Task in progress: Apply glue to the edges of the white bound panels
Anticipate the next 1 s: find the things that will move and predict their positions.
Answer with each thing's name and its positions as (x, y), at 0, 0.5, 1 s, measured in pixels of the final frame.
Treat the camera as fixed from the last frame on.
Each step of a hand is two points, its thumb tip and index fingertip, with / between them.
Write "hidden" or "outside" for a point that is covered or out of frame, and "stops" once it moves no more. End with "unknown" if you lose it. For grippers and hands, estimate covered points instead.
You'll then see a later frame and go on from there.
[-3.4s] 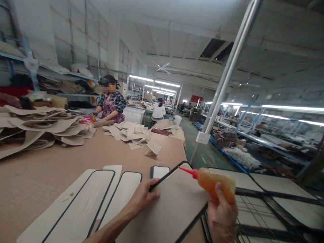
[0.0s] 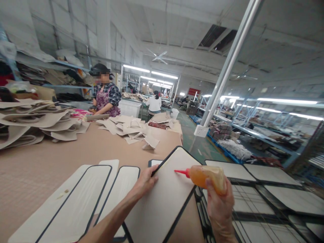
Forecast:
glue squeeze bottle with red nozzle: (206, 178) (213, 187) (195, 196)
white panel with dark binding: (161, 197) (164, 193) (169, 190)
left hand: (157, 177)/(164, 167) (158, 177)/(166, 168) (164, 172)/(172, 166)
right hand: (205, 182)/(214, 174) (212, 191)/(222, 185) (197, 199)/(206, 191)

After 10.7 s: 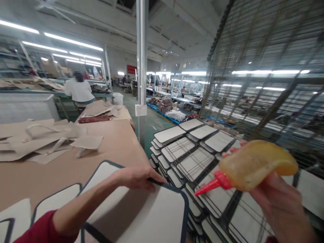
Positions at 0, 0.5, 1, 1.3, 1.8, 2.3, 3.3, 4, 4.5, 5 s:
glue squeeze bottle with red nozzle: (252, 167) (277, 208) (286, 224) (292, 233) (293, 226) (280, 212) (257, 203) (249, 204) stops
white panel with dark binding: (132, 213) outside outside outside outside outside (127, 241) (123, 222) (114, 213) (123, 218)
left hand: (157, 194)/(171, 189) outside outside outside outside/(187, 241) (162, 234)/(178, 209) (157, 201)/(168, 194) (151, 190)/(164, 181) (148, 175)/(156, 172) (146, 175)/(154, 170)
right hand: (264, 165)/(248, 147) (309, 218)/(257, 166) outside/(261, 175) outside/(262, 177) outside/(276, 178) (298, 221)/(279, 179) (274, 212)/(259, 175) (263, 207)/(239, 177) unknown

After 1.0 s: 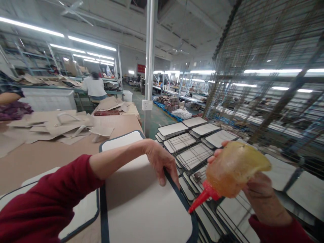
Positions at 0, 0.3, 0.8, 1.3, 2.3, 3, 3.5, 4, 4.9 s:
glue squeeze bottle with red nozzle: (232, 170) (233, 173) (236, 171) (238, 172) (228, 171) (220, 169) (223, 172) (225, 174) (208, 169)
white panel with dark binding: (139, 199) (136, 200) (134, 193) (133, 183) (131, 179) (130, 170) (124, 167) (129, 172) (130, 183)
left hand: (158, 199)/(173, 199) (158, 196)/(171, 198) (155, 184)/(170, 185) (153, 172)/(167, 169) (152, 159)/(161, 161) (149, 154)/(160, 154) (148, 147)/(155, 148) (147, 147)/(154, 147) (145, 148)/(148, 147)
right hand: (250, 175)/(226, 145) (248, 177)/(226, 145) (253, 178)/(235, 146) (246, 174)/(244, 152) (236, 174)/(234, 153) (227, 169)/(217, 152) unknown

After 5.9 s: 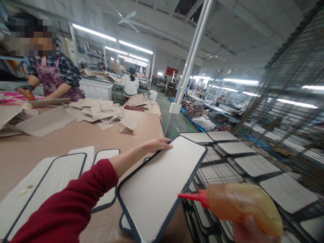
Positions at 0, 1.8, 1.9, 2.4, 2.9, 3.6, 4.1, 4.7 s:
glue squeeze bottle with red nozzle: (239, 205) (232, 216) (233, 215) (224, 211) (216, 207) (216, 188) (185, 169) (190, 170)
white panel with dark binding: (162, 182) (160, 164) (160, 162) (163, 157) (167, 155) (164, 141) (178, 152) (182, 153)
left hand: (177, 149)/(175, 147) (164, 139)/(163, 138) (162, 138)/(161, 137) (156, 138)/(156, 137) (155, 137)/(156, 138) (148, 137)/(148, 135) unknown
right hand: (240, 208)/(241, 199) (233, 218)/(243, 198) (233, 218)/(244, 200) unknown

